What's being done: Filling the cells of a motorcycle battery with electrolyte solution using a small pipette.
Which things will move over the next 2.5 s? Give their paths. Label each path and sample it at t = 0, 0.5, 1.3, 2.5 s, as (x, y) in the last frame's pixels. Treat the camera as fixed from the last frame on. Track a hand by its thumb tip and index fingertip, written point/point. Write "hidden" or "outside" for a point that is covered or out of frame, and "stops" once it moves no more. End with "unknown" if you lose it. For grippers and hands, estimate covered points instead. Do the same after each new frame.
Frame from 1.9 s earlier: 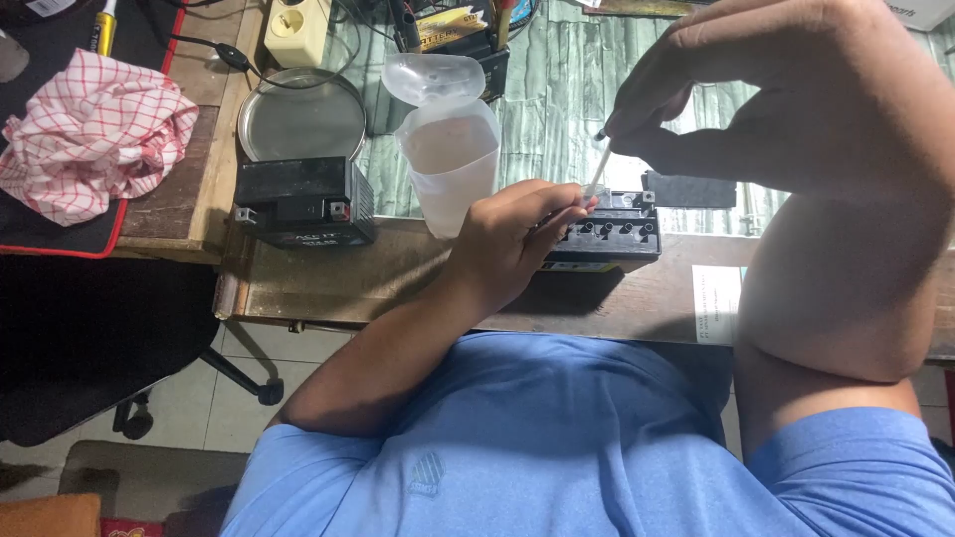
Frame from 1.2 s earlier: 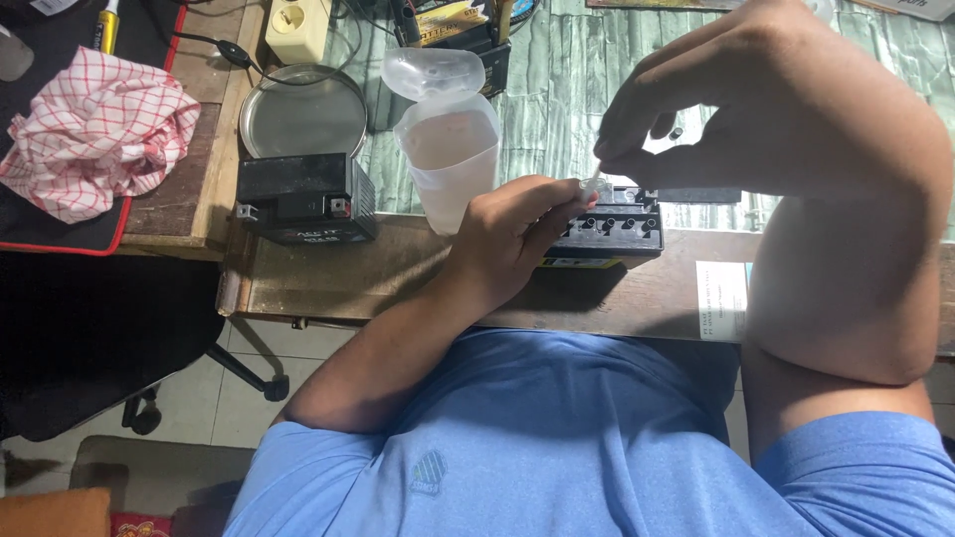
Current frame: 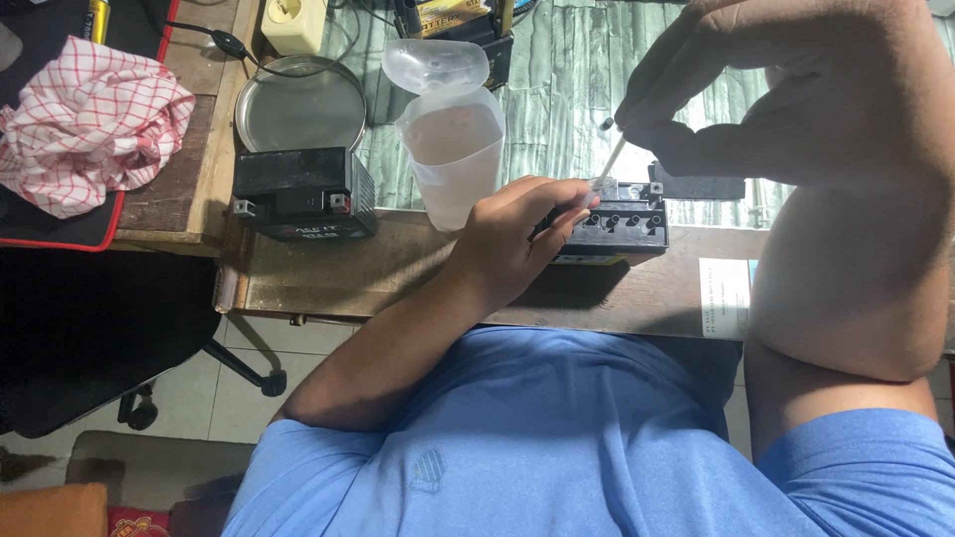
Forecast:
right hand: (613, 128)/(640, 127) (629, 138)/(642, 117) (628, 155)/(634, 144) (626, 166)/(627, 182)

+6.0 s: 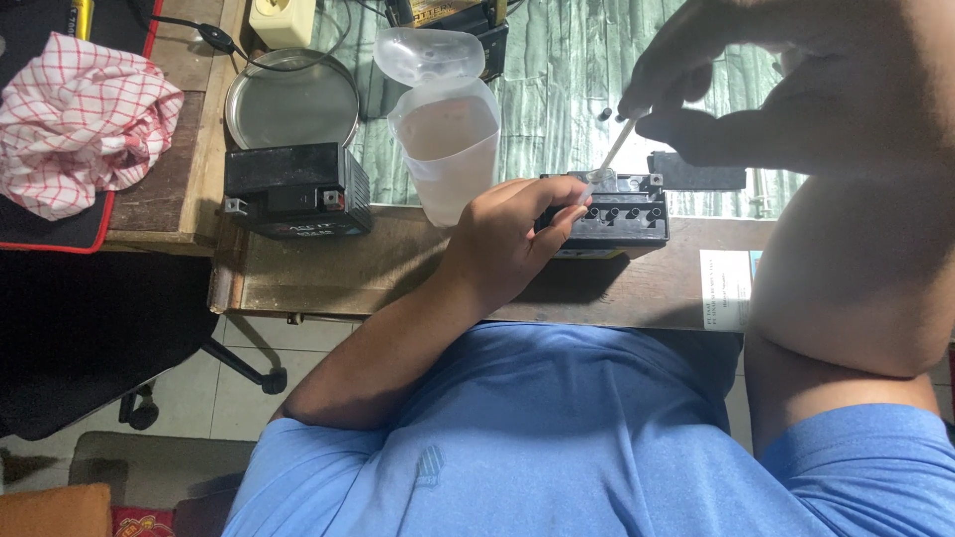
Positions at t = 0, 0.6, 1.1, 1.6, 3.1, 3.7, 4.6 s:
thin clear plastic syringe (pipette): (597, 178) (597, 174) (597, 178) (596, 179) (604, 172) (665, 12) (533, 49)
left hand: (577, 209)/(582, 193) (575, 209)/(576, 196) (577, 211)/(580, 192) (576, 212)/(585, 185) (580, 235)/(578, 181) (434, 197)/(384, 183) (477, 194)/(387, 116)
right hand: (639, 115)/(628, 93) (681, 77)/(575, 113) (638, 93)/(555, 151) (618, 107)/(556, 157) (623, 83)/(566, 169) outside outside

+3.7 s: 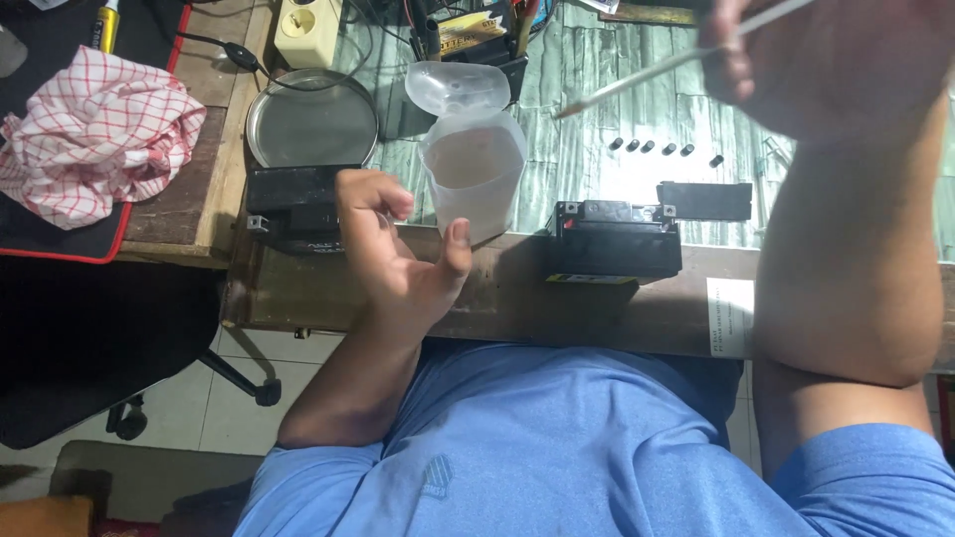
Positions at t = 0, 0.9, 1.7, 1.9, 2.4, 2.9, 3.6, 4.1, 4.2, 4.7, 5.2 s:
thin clear plastic syringe (pipette): (686, 57) (563, 87) (539, 115) (533, 122) (528, 131) (547, 86) (656, 186) (622, 216) (616, 220) stops
left hand: (460, 222)/(410, 207) (497, 218)/(414, 141) (496, 214)/(418, 139) (496, 214)/(418, 139) (495, 213)/(418, 140) (499, 216)/(418, 138) (493, 229)/(392, 159) (512, 240)/(496, 229) (530, 252)/(516, 243) (568, 237)/(589, 221) (605, 233)/(619, 207)
right hand: outside (692, 4)/(564, 30) (620, 70)/(552, 38) (602, 87)/(550, 48) (574, 107)/(555, 69) (633, 30)/(600, 29) (720, 176)/(711, 128) (630, 212)/(640, 188) (608, 215)/(626, 194) (602, 210)/(620, 189) (620, 221)/(613, 209)

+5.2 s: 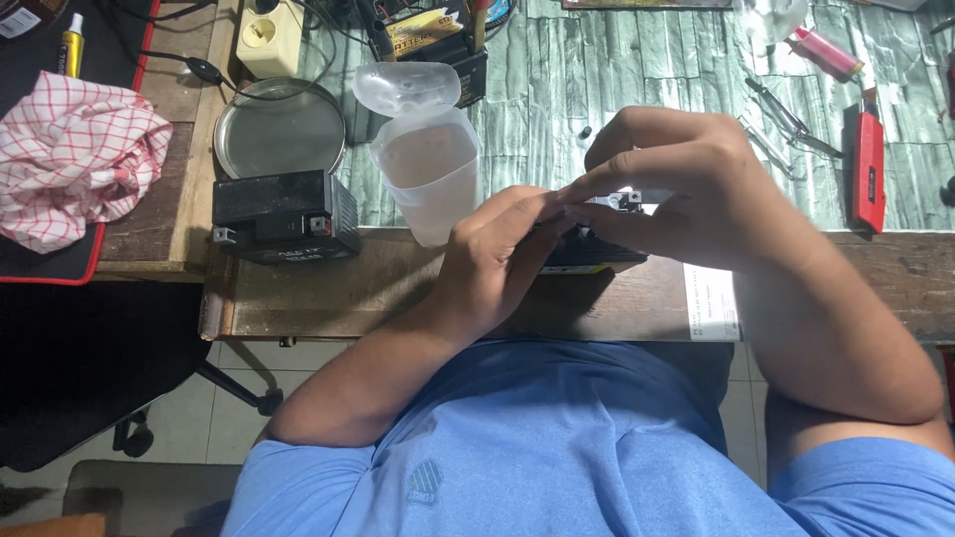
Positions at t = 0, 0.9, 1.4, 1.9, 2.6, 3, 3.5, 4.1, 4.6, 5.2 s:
thin clear plastic syringe (pipette): (566, 209) (575, 192) stops
right hand: (574, 209)/(564, 197) (596, 158)/(607, 170) (589, 146)/(601, 143) (592, 155)/(601, 146) (594, 152)/(597, 142) (592, 143)/(603, 159) (596, 153)/(603, 150) (630, 91)/(576, 120) (596, 143)/(540, 168) (600, 134)/(543, 187)

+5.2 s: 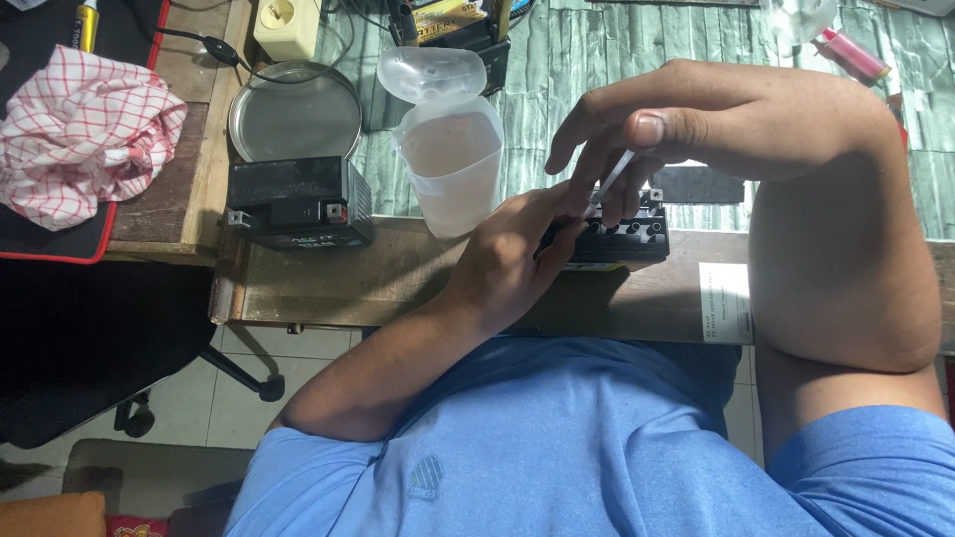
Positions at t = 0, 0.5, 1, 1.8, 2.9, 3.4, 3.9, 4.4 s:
thin clear plastic syringe (pipette): (598, 194) (598, 193) (603, 190) hidden (523, 97) (513, 106) (511, 107) (611, 42)
left hand: (575, 224)/(585, 191) (575, 222)/(584, 198) (580, 237)/(572, 177) (586, 321)/(585, 288) (591, 294)/(584, 268) (586, 285)/(582, 266) (578, 279)/(578, 266) (565, 282)/(560, 242)

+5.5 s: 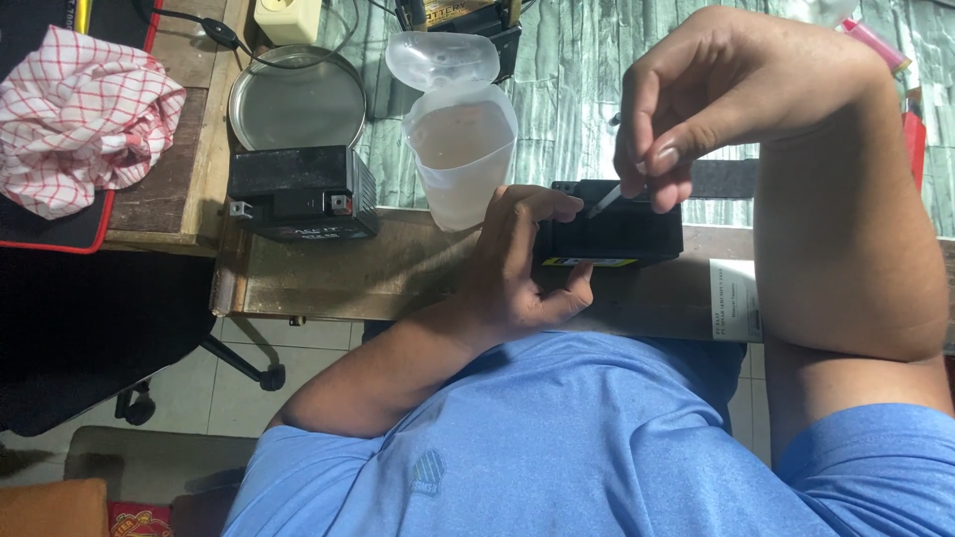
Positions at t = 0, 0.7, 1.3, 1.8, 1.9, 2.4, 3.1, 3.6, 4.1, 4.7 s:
left hand: (583, 271)/(571, 209) (574, 226)/(588, 192) (605, 201)/(622, 167) (614, 203)/(612, 189) (614, 204)/(612, 189) (613, 205)/(613, 187) (611, 213)/(603, 190) (606, 218)/(589, 176) (606, 218)/(597, 188) (603, 218)/(593, 189)
right hand: (662, 168)/(644, 166) (624, 196)/(614, 192) (618, 193)/(621, 177) (640, 158)/(650, 171) (661, 126)/(665, 154) (650, 138)/(667, 136) (659, 149)/(658, 141) (645, 164)/(651, 169) (654, 120)/(675, 130) (643, 112)/(678, 132)

